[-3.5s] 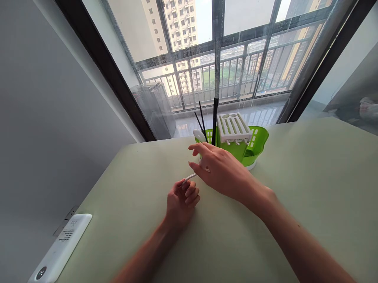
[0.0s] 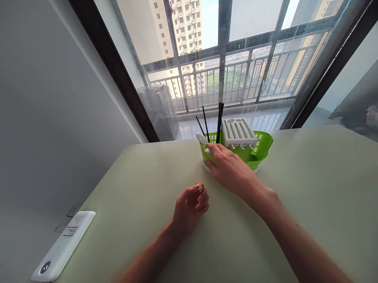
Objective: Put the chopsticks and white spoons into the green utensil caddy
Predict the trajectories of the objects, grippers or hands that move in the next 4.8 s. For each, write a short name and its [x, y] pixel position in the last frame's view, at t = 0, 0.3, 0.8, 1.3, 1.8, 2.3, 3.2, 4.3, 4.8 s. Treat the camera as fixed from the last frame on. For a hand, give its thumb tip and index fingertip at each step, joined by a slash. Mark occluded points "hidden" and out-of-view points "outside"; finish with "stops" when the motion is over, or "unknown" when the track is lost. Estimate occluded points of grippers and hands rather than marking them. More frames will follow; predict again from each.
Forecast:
large white spoon: [303, 247] [303, 247] [303, 247] [303, 247] [303, 247] [303, 247] hidden [274, 207] [261, 204]
left hand: [200, 187]/[200, 195] [200, 187]/[201, 194] [201, 188]/[201, 195] [202, 189]/[202, 195] [204, 190]/[203, 196] [205, 191]/[203, 197] [209, 194]/[206, 200] [204, 192]/[202, 196] [205, 195]/[203, 197]
right hand: [209, 159]/[205, 147] [209, 160]/[205, 146] [207, 162]/[202, 146] [209, 162]/[201, 154] [213, 175]/[207, 169] [234, 197]/[232, 191] [226, 201]/[228, 199] [273, 218]/[270, 198] [268, 213]/[260, 199]

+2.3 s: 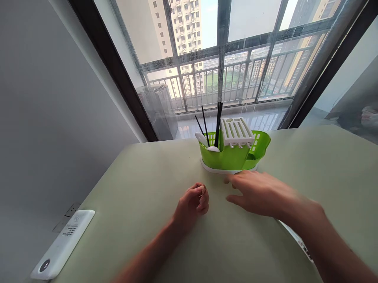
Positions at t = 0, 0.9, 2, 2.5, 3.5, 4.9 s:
large white spoon: [295, 238] hidden [271, 204] [259, 201] [222, 208] [216, 97]
right hand: [232, 196]/[231, 190] [225, 200]/[226, 197] [270, 216]/[267, 196] [265, 211]/[258, 198] [231, 215]/[232, 218] [219, 109]/[206, 115]

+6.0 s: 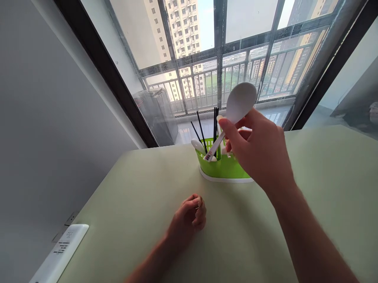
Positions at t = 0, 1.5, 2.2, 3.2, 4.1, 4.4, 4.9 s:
large white spoon: [233, 116] [207, 155] [273, 147] stops
green utensil caddy: [231, 160] [231, 160] [231, 160] [244, 153] [279, 148] stops
left hand: [200, 200]/[198, 208] [203, 203]/[200, 211] [202, 203]/[198, 216] [206, 206]/[203, 211] [207, 210]/[205, 212] [209, 208]/[205, 212] [207, 203]/[203, 213]
right hand: [222, 120]/[225, 130] [204, 157]/[203, 157] [177, 197]/[169, 196] [266, 169]/[264, 159] [252, 193]/[247, 191] [247, 198]/[241, 198] [246, 199]/[241, 200]

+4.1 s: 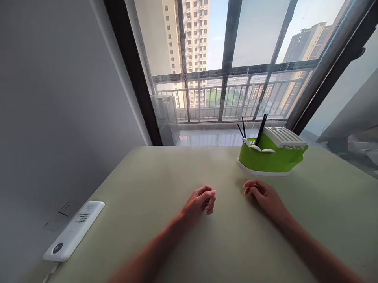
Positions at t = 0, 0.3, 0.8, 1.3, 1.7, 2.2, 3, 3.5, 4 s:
right hand: [250, 187]/[245, 187] [245, 191]/[240, 191] [245, 191]/[240, 193] [246, 195]/[242, 198] [246, 196]/[242, 198] [244, 195]/[240, 197] stops

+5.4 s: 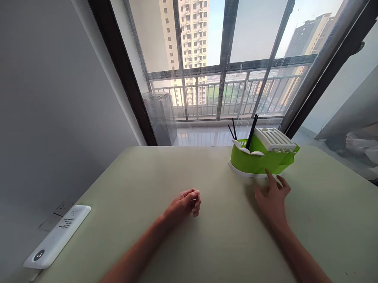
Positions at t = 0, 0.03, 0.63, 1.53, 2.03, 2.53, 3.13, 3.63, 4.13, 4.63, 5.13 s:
green utensil caddy: [263, 156] [263, 156] [263, 156] [263, 156] [264, 155] [263, 156] [250, 162] [225, 168] [219, 169] stops
left hand: [199, 192]/[198, 202] [199, 192]/[198, 202] [200, 192]/[198, 202] [200, 191]/[198, 201] [200, 192]/[198, 201] [200, 194]/[199, 204] [201, 193]/[199, 203] [200, 192]/[199, 201] [201, 192]/[199, 201] [192, 185]/[190, 195] [166, 151]/[176, 153]
right hand: [256, 188]/[268, 172] [256, 188]/[265, 172] [252, 185]/[273, 165] [250, 183]/[272, 163] [255, 183]/[278, 164] [261, 178]/[286, 162] [253, 183]/[262, 173] [241, 189]/[244, 180] [244, 184]/[252, 174] [244, 180]/[246, 180] [242, 180]/[243, 180]

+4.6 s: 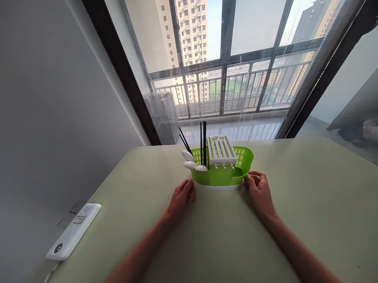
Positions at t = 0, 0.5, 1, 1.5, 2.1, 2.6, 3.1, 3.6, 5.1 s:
bunch of black chopsticks: [200, 145] [200, 145] [203, 141] [201, 137] [141, 171] [136, 209] [137, 217] [144, 219] [144, 219]
left hand: [194, 180]/[192, 191] [167, 148]/[177, 151] [207, 116]/[205, 125] [201, 114]/[201, 126] [141, 145]/[137, 143] [156, 172]/[155, 176] [162, 177]/[161, 173] [194, 159]/[191, 140] [209, 164]/[205, 165]
right hand: [247, 174]/[249, 175] [245, 175]/[246, 174] [244, 174]/[244, 173] [244, 174]/[243, 173] [244, 176]/[243, 175] [244, 177]/[244, 176] [244, 178]/[245, 177] [244, 178]/[244, 177] [242, 177]/[242, 176]

